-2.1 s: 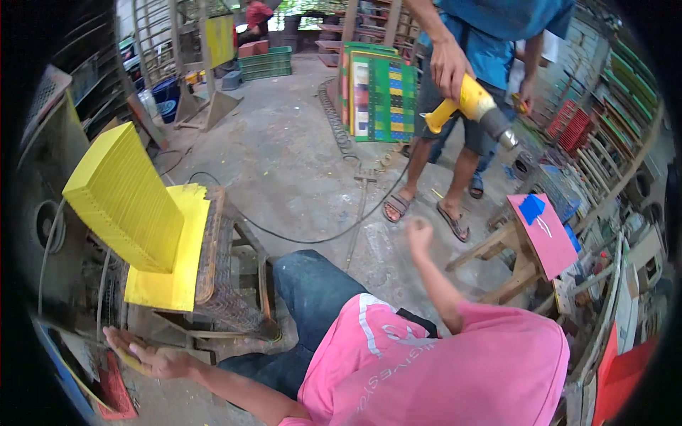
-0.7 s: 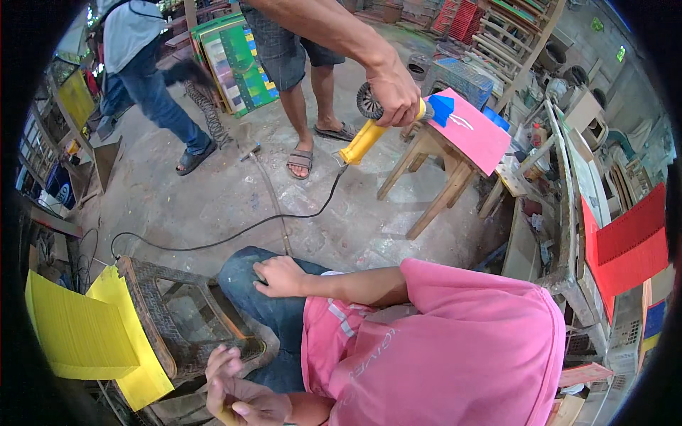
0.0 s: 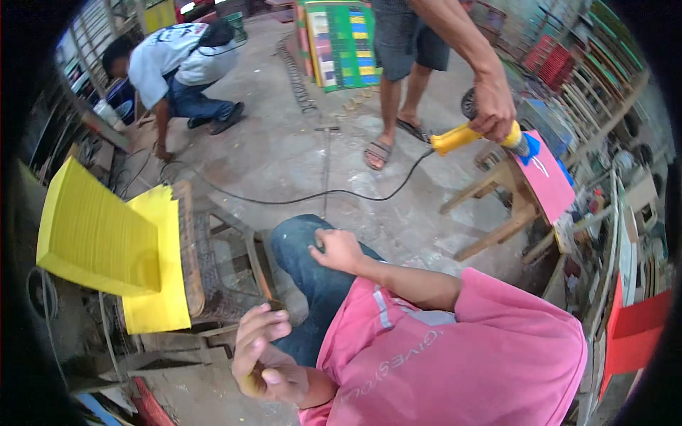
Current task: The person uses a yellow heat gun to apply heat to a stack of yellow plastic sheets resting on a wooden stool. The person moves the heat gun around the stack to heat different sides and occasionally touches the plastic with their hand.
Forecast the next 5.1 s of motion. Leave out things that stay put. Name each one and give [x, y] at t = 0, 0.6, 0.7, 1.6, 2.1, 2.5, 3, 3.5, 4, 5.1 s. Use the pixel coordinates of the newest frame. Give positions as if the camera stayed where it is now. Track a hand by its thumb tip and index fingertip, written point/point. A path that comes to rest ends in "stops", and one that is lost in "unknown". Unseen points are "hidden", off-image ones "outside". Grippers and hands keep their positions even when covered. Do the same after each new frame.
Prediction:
left hand: [271, 380]/[251, 335] [304, 338]/[311, 307] [327, 290]/[335, 272] [354, 257]/[361, 246] [367, 257]/[376, 251] [362, 257]/[371, 250] [361, 255]/[369, 248] [361, 256]/[368, 248] [360, 256]/[367, 248] [365, 252]/[372, 246]

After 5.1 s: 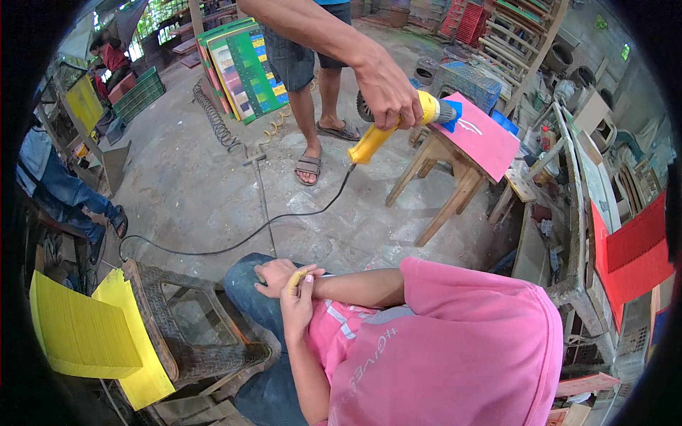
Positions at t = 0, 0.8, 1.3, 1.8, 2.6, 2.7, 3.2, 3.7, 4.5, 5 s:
yellow heat gun: [410, 109] [410, 109] [410, 109] [410, 109] [410, 109] [410, 109] [130, 185] [221, 172] [144, 95] [100, 34]
right hand: [259, 285]/[265, 275] [258, 286]/[262, 273] [258, 288]/[260, 274] [261, 287]/[264, 274] [187, 176]/[178, 152] [176, 177]/[165, 159] [178, 184]/[167, 183] [245, 199]/[236, 185] [147, 118]/[148, 117] [99, 51]/[101, 55]

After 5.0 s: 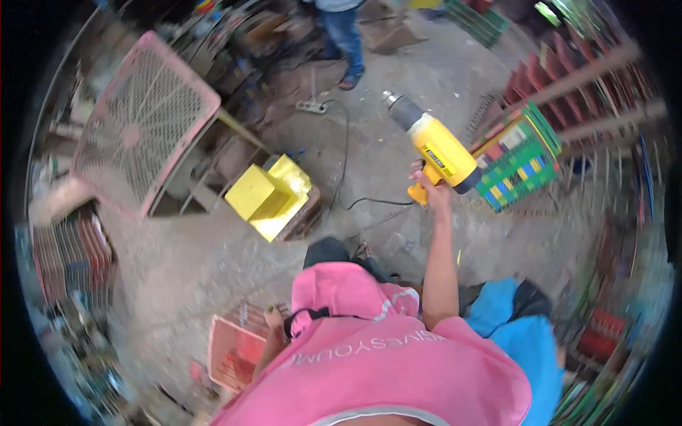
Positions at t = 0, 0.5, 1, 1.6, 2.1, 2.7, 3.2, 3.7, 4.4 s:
yellow heat gun: [438, 149] [350, 90] [313, 125] [331, 148] [317, 134] [333, 151] [321, 144] [316, 118] [321, 140]
left hand: [277, 299]/[279, 299] [314, 219]/[319, 219] [362, 201]/[365, 203] [412, 153]/[402, 181] [417, 156]/[404, 180] [410, 158]/[403, 174] [411, 159]/[399, 181] [407, 161]/[396, 179] [409, 165]/[400, 185]
right hand: [415, 174]/[419, 164] [361, 109]/[363, 105] [331, 126]/[323, 120] [354, 145]/[343, 143] [342, 139]/[332, 138] [350, 150]/[338, 152] [341, 146]/[332, 143] [339, 128]/[331, 124] [342, 139]/[332, 133]

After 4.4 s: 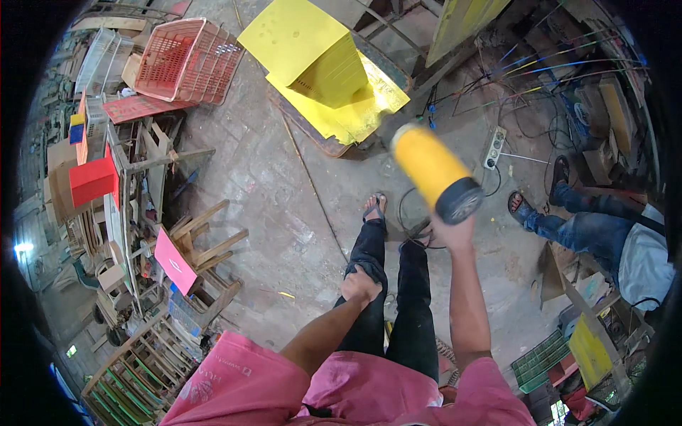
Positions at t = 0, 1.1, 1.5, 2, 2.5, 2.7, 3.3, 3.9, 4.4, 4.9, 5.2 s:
yellow heat gun: [428, 168] [446, 190] [431, 180] [449, 184] [495, 173] [538, 154] [533, 135] [508, 128] [506, 131] [538, 163] [520, 125]
left hand: [376, 286]/[354, 266] [375, 282]/[355, 265] [378, 283]/[355, 265] [378, 282]/[355, 265] [334, 219]/[309, 206] [289, 173]/[246, 159] [251, 144]/[237, 113] [259, 100]/[241, 74] [273, 90]/[241, 76] [266, 87]/[234, 72] [266, 85]/[235, 66]
right hand: [426, 206]/[441, 189] [416, 222]/[430, 204] [423, 215]/[433, 199] [425, 213]/[434, 201] [491, 186]/[501, 171] [524, 169]/[536, 151] [518, 161]/[529, 150] [507, 158]/[518, 145] [502, 160]/[511, 147] [515, 173]/[521, 160] [521, 153]/[536, 139]

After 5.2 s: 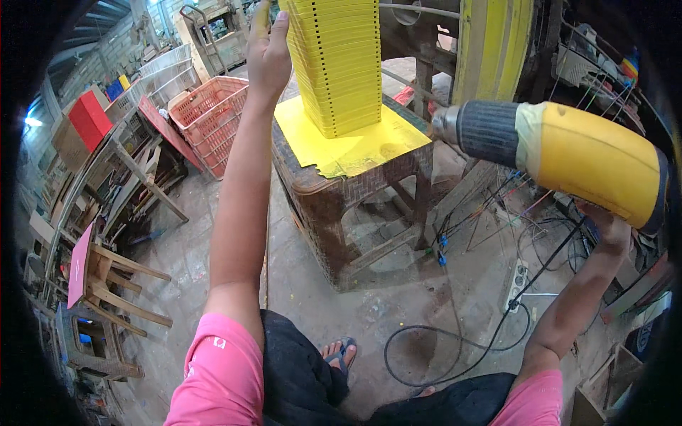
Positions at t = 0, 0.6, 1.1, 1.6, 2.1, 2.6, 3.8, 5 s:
yellow heat gun: [570, 154] [564, 104] [553, 142] [591, 83] [564, 140] [558, 131] [581, 98] [533, 154]
left hand: [280, 13]/outside [318, 25]/outside [304, 24]/outside [338, 46]/[272, 1] [339, 65]/[278, 9] [345, 92]/[293, 20] [338, 86]/[283, 20] [324, 92]/[277, 39]
right hand: [582, 197]/[592, 165] [555, 150]/[563, 133] [564, 183]/[570, 154] [581, 139]/[584, 116] [572, 185]/[585, 148] [569, 179]/[580, 145] [572, 142]/[578, 125] [557, 196]/[562, 164]

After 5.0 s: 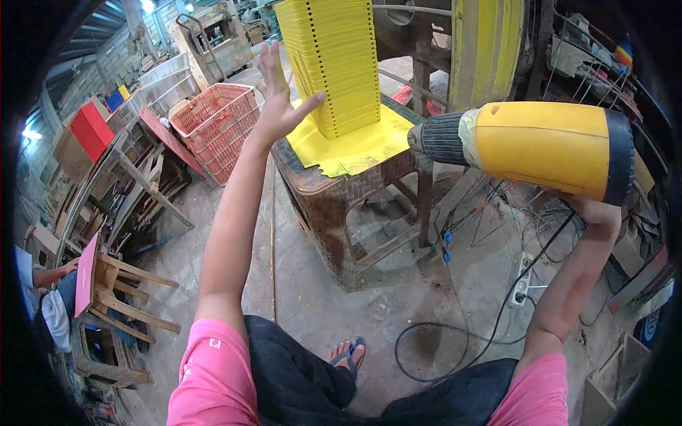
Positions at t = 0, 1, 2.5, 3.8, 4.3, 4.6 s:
yellow heat gun: [531, 145] [543, 76] outside [380, 51] outside outside
left hand: [322, 95]/[274, 44] [262, 53]/[234, 35] [208, 43]/[224, 24] [231, 54]/[251, 41] [235, 55]/[248, 45] [240, 60]/[253, 50]
right hand: [556, 185]/[559, 153] [528, 116]/[535, 99] [526, 60]/[534, 42] [396, 144]/[395, 51] outside [390, 35]/outside

